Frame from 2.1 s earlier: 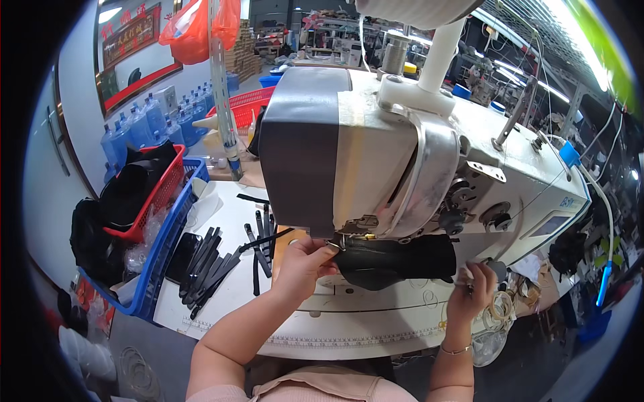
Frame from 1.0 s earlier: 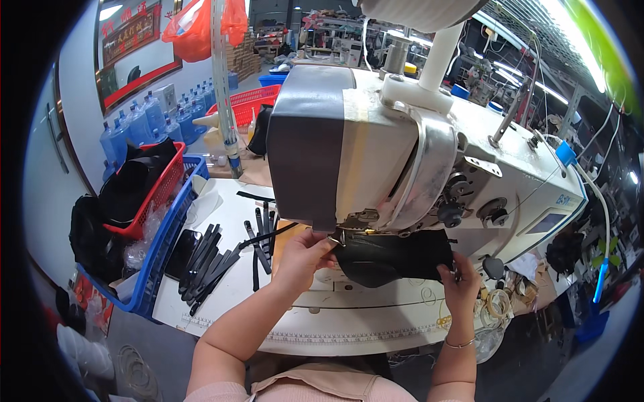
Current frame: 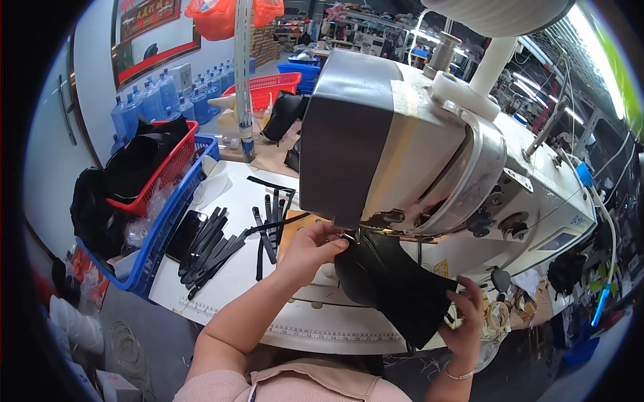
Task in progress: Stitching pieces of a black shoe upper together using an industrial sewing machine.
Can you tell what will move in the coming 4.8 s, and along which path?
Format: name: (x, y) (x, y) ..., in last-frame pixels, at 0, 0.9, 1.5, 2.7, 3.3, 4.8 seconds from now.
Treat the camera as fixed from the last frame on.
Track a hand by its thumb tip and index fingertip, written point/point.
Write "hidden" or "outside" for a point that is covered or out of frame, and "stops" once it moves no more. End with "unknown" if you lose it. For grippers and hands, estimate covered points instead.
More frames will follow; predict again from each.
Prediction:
black boot upper: (394, 284) (347, 307) (340, 302) (276, 303) (258, 314) (266, 278)
thread snips: (450, 320) (369, 372) (362, 363) (356, 339) (296, 288) (306, 313)
left hand: (344, 245)/(345, 231) (332, 250)/(336, 229) (331, 237)/(333, 216) (283, 279)/(293, 273) (271, 289)/(287, 278) (279, 329)/(274, 332)
right hand: (444, 317)/(446, 295) (379, 351)/(369, 341) (374, 345)/(363, 331) (331, 332)/(360, 301) (293, 296)/(305, 287) (313, 318)/(316, 312)

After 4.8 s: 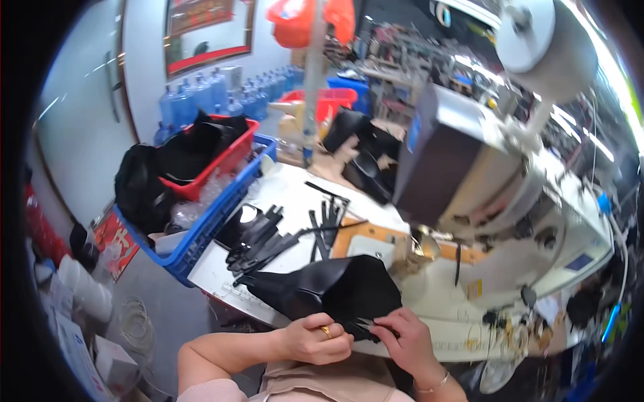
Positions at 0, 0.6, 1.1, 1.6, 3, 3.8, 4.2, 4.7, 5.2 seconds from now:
black boot upper: (332, 291) (330, 300) (329, 305) (328, 308) (328, 310) (328, 308) (328, 296) (273, 231) (335, 283)
thread snips: (368, 325) (361, 336) (350, 344) (344, 346) (331, 351) (358, 345) (369, 336) (410, 326) (445, 315)
left hand: (343, 341)/(339, 344) (346, 356)/(347, 354) (322, 356)/(329, 359) (317, 360)/(325, 362) (315, 362)/(325, 364) (311, 357)/(323, 360) (310, 341)/(321, 342) (233, 218)/(224, 219) (289, 266)/(289, 262)
right hand: (375, 329)/(379, 324) (366, 338)/(368, 332) (356, 346)/(361, 339) (352, 348)/(358, 342) (337, 352)/(343, 343) (363, 351)/(368, 343) (372, 338)/(378, 331) (387, 335)/(381, 337) (374, 353)/(389, 339)

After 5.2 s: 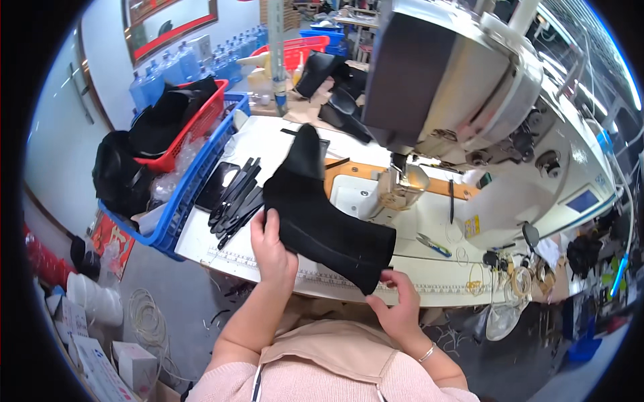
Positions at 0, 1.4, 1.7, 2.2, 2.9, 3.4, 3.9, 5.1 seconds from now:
black boot upper: (320, 221) (303, 299) (333, 272) (344, 269) (349, 286) (310, 281) (321, 286) (325, 287)
short black strap: hidden hidden hidden hidden (270, 200) (242, 146) (355, 240) (373, 240)
left hand: (270, 210)/(270, 205) (334, 274)/(348, 272) (334, 319)/(340, 317) (366, 321)/(370, 314) (274, 213)/(269, 204) (241, 159)/(251, 145) (344, 242)/(350, 233) (369, 242)/(361, 236)
right hand: (370, 293)/(383, 277) (367, 238)/(360, 237) (383, 237)/(377, 236) (362, 277)/(370, 273) (385, 284)/(383, 272) (348, 258)/(343, 241) (362, 250)/(361, 233) (375, 244)/(374, 241)

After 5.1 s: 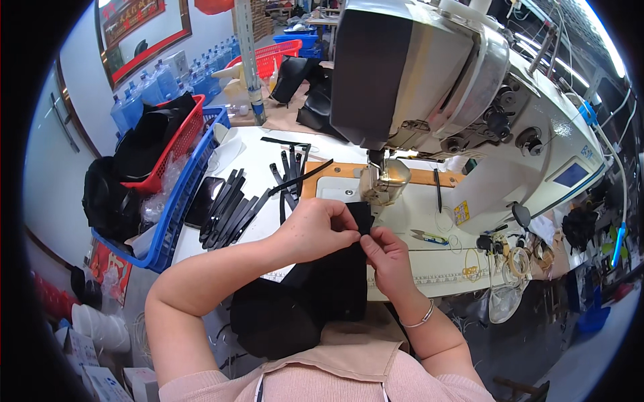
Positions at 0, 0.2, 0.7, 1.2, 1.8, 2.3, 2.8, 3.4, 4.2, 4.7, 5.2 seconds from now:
black boot upper: (317, 286) (317, 284) (319, 280) (323, 265) (329, 260) (330, 263) (328, 258) (331, 261) (328, 269) (328, 276) (330, 265)
left hand: (356, 238)/(348, 232) (360, 236)/(341, 197) (357, 240)/(359, 229) (358, 192)/(361, 188) (366, 191)/(367, 188) (372, 190)/(374, 180) (376, 176)/(377, 166) (375, 180)/(376, 173) (366, 181)/(363, 178) (366, 195)/(361, 193) (375, 166)/(373, 174)
right hand: (362, 239)/(362, 236) (370, 235)/(367, 234) (365, 239)/(362, 236) (364, 212)/(357, 214) (371, 212)/(363, 212) (372, 216)/(366, 214) (370, 218)/(365, 217) (403, 235)/(404, 225) (500, 236)/(508, 225) (501, 236)/(510, 225) (502, 231)/(520, 221)

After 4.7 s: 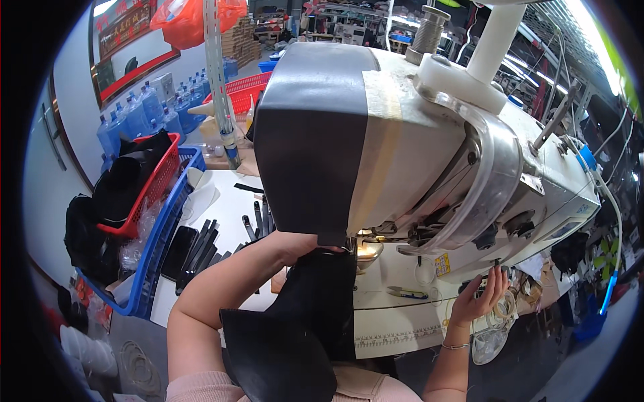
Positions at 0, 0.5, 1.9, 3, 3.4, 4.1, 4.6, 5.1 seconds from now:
black boot upper: (304, 324) (301, 323) (292, 340) (292, 352) (291, 355) (288, 351) (259, 330) (270, 293)
thread snips: (408, 292) (408, 292) (408, 296) (327, 331) (311, 335) (345, 300) (306, 272) (332, 301)
left hand: (341, 242)/(336, 239) (345, 222)/(345, 228) (300, 307)/(305, 307) (287, 328)/(289, 332) (284, 324)/(284, 331) (290, 337)/(284, 332) outside/(257, 384) (262, 315)/(269, 309)
right hand: (483, 279)/(493, 268) (484, 277)/(503, 267) (410, 301)/(409, 297) (326, 339)/(331, 328) (317, 340)/(325, 327) (327, 298)/(336, 282) (277, 256)/(270, 249) (314, 299)/(309, 300)

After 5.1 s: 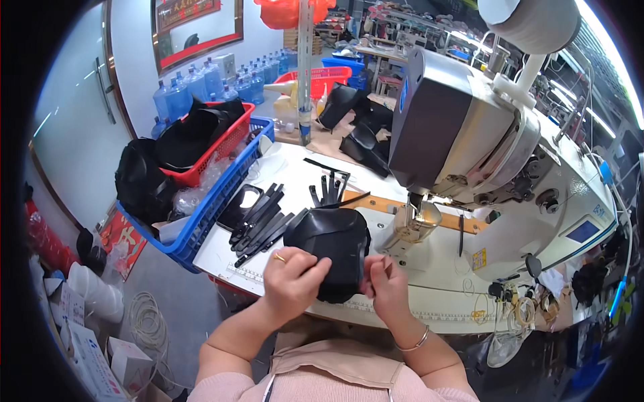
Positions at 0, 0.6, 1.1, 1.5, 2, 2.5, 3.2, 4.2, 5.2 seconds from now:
black boot upper: (330, 249) (358, 284) (355, 283) (338, 280) (330, 266) (326, 266) (329, 265) (341, 280) (369, 226)
thread snips: (386, 265) (436, 295) (429, 298) (398, 302) (377, 304) (368, 307) (368, 310) (385, 295) (424, 243)
long curved black strip: hidden (341, 204) (325, 150) hidden hidden hidden hidden hidden hidden
left hand: (317, 269)/(327, 263) (317, 196)/(319, 190) (320, 165)/(321, 158) (287, 239)/(302, 235) (337, 299)/(335, 295) (339, 308)/(334, 302) (345, 299)/(335, 297) (348, 240)/(330, 206) (412, 183)/(415, 168)
right hand: (369, 262)/(362, 264) (415, 297)/(415, 291) (406, 303)/(405, 296) (378, 306)/(377, 303) (354, 311)/(355, 310) (344, 317)/(347, 312) (346, 319)/(347, 311) (367, 294)/(371, 303) (405, 228)/(401, 243)

